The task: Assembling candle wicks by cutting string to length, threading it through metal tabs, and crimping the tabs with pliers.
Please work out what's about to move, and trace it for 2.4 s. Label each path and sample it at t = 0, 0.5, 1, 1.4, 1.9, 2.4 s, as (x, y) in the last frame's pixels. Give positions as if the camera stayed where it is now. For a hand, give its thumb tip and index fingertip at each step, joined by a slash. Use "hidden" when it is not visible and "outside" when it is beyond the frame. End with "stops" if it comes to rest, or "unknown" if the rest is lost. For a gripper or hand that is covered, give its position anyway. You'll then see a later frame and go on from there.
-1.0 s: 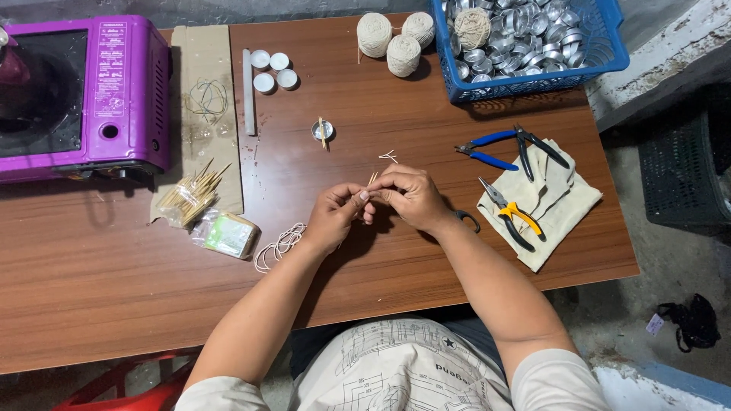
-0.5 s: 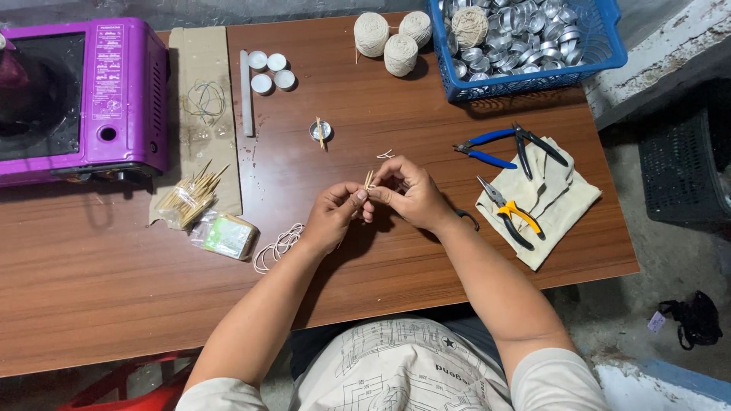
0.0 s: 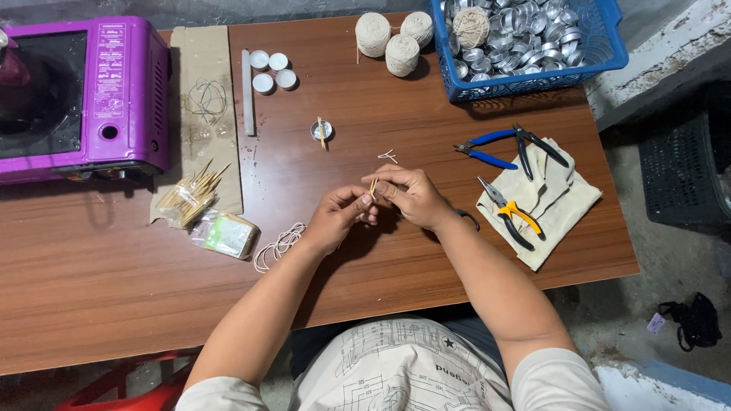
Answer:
right hand: (374, 181)/(365, 179) (371, 187)/(367, 190) (368, 190)/(363, 191) (367, 189)/(368, 193) stops

